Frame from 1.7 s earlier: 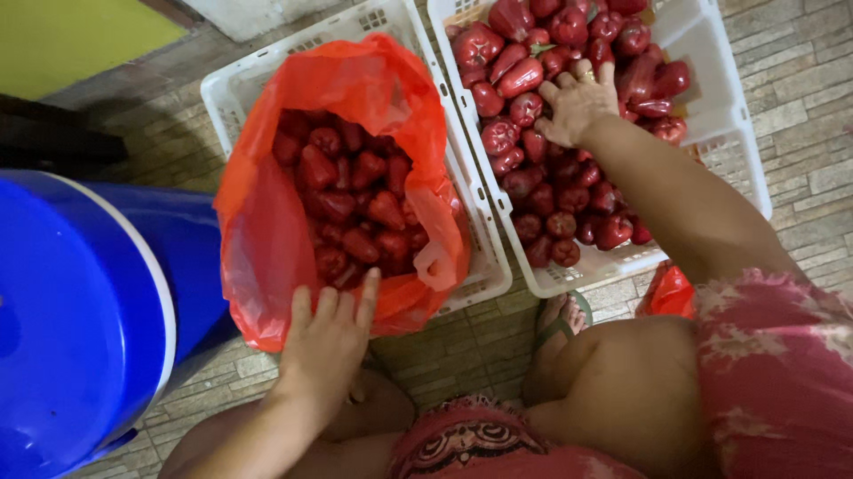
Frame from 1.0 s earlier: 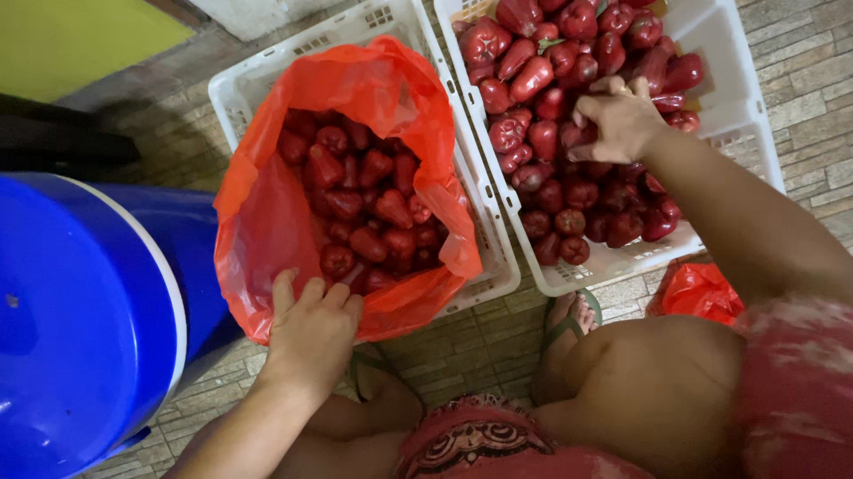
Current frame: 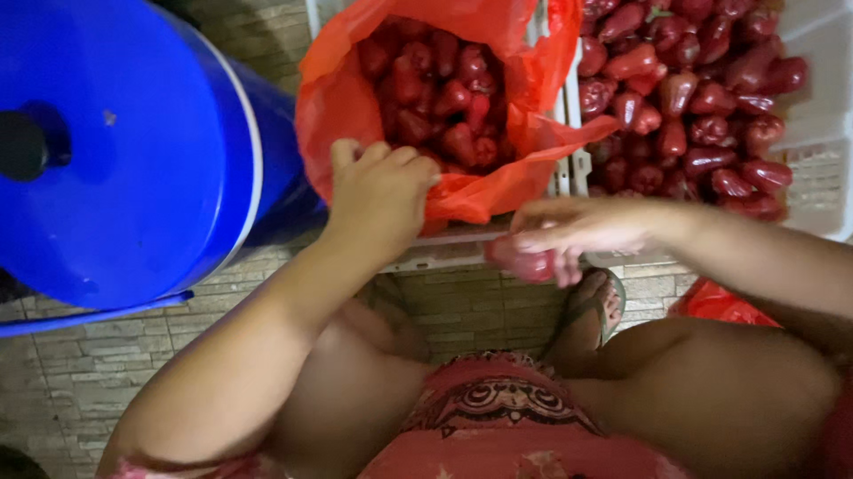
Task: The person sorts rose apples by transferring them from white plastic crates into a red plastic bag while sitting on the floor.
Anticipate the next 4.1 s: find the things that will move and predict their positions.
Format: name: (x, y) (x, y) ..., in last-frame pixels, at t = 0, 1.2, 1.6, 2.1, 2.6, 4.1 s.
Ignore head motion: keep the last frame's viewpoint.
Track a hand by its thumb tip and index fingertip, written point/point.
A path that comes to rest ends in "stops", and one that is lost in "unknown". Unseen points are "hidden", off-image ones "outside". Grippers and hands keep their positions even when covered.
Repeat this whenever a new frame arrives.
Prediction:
red plastic bag: (437, 100) (423, 129) (426, 127) (425, 125) (430, 125) (438, 128)
left hand: (437, 175)/(425, 185) (406, 256)/(391, 266) (387, 268)/(392, 274) (409, 265)/(399, 263) (399, 260)/(405, 264) (414, 255)/(417, 253)
right hand: (522, 241)/(511, 241) (624, 199)/(627, 169) (607, 247)/(611, 202) (609, 249)/(606, 209) (615, 191)/(638, 211) (657, 26)/(652, 13)

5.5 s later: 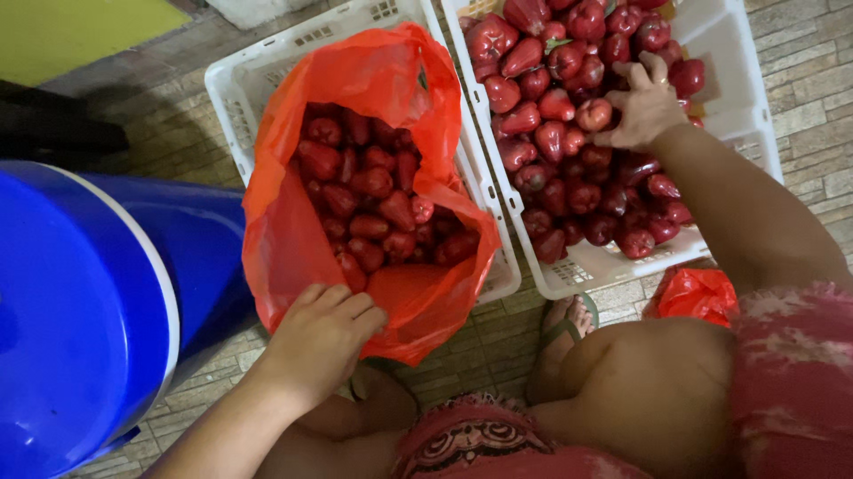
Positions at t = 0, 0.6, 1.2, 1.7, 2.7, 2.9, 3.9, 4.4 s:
red plastic bag: (365, 194) (366, 196) (367, 195) (376, 199) (364, 201) (372, 197) (386, 195) (382, 196)
red rose apple: (624, 82) (456, 195) (399, 218) (399, 218) hidden hidden hidden hidden
handful of rose apples: hidden hidden hidden (528, 171) (455, 223) (366, 184) hidden hidden
bright red rose apple: hidden hidden hidden hidden hidden hidden (565, 191) (433, 220)
left hand: (363, 337)/(375, 329) (367, 339)/(373, 333) (367, 336)/(378, 331) (378, 326)/(378, 325) (379, 339)/(381, 339) (365, 347)/(377, 342) (375, 335)/(384, 332) (373, 332)/(374, 334)
right hand: (592, 145)/(602, 106) (451, 256)/(417, 229) (532, 209)/(531, 129) (528, 212)/(504, 153) (500, 247)/(433, 198) (436, 236)/(393, 139) (562, 164)/(558, 124) (587, 179)/(576, 146)

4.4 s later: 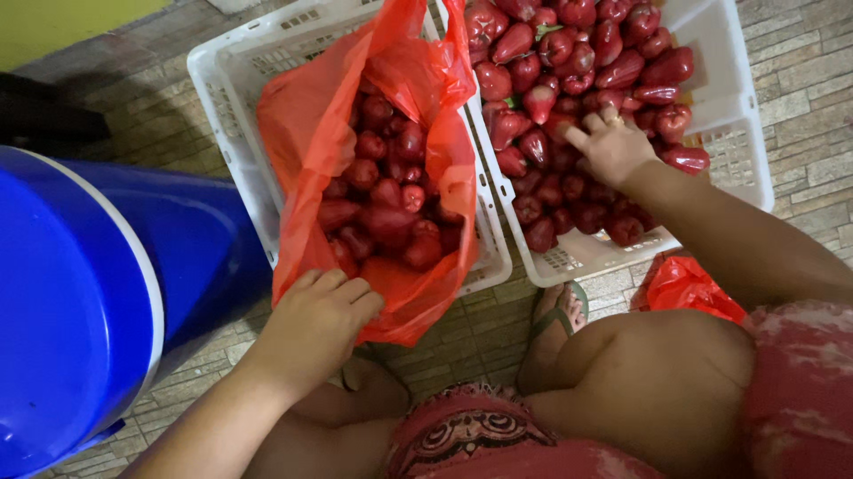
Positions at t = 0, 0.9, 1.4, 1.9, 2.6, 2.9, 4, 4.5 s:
handful of rose apples: hidden (534, 232) (538, 226) (392, 167) hidden hidden hidden hidden
right hand: (578, 164)/(567, 130) (548, 261)/(511, 203) (548, 257)/(520, 231) (445, 169)/(403, 110) (569, 237)/(569, 190) (582, 240)/(582, 198) (582, 243)/(588, 209) (575, 250)/(578, 210)

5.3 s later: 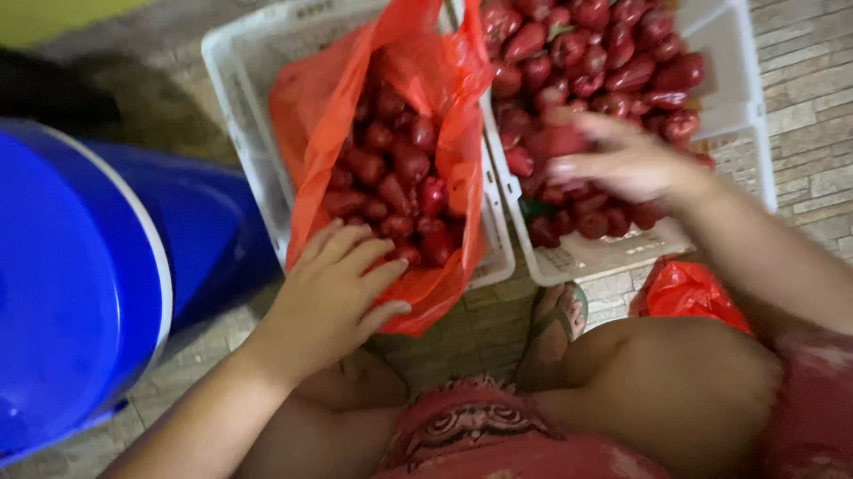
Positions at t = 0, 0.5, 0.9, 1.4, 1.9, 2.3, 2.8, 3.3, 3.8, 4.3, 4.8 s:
red plastic bag: (384, 166) (382, 168) (376, 159) (380, 141) (379, 148) (379, 153) (378, 147) (380, 143) stops
red rose apple: (557, 142) (386, 236) stops
large red rose apple: (498, 23) (498, 23) (486, 24) (435, 25) (374, 107) stops
light red rose apple: hidden hidden hidden hidden (533, 62) (533, 18) (338, 138) stops
rose apple with leaf: hidden hidden hidden hidden hidden hidden hidden (557, 35) (449, 63) (375, 134) (375, 134)
left hand: (406, 307)/(404, 261) (339, 173)/(342, 139) (281, 134)/(314, 77) (283, 110)/(284, 18) (282, 117)/(296, 28) stops
right hand: (555, 166)/(574, 115) (546, 85)/(545, 1) (475, 71)/(474, 10) (526, 10)/outside (494, 117)/(508, 60) (515, 51)/outside (455, 66)/(463, 48) (530, 54)/(554, 20) (438, 72)/(421, 36) (509, 33)/outside (511, 85)/(491, 11)

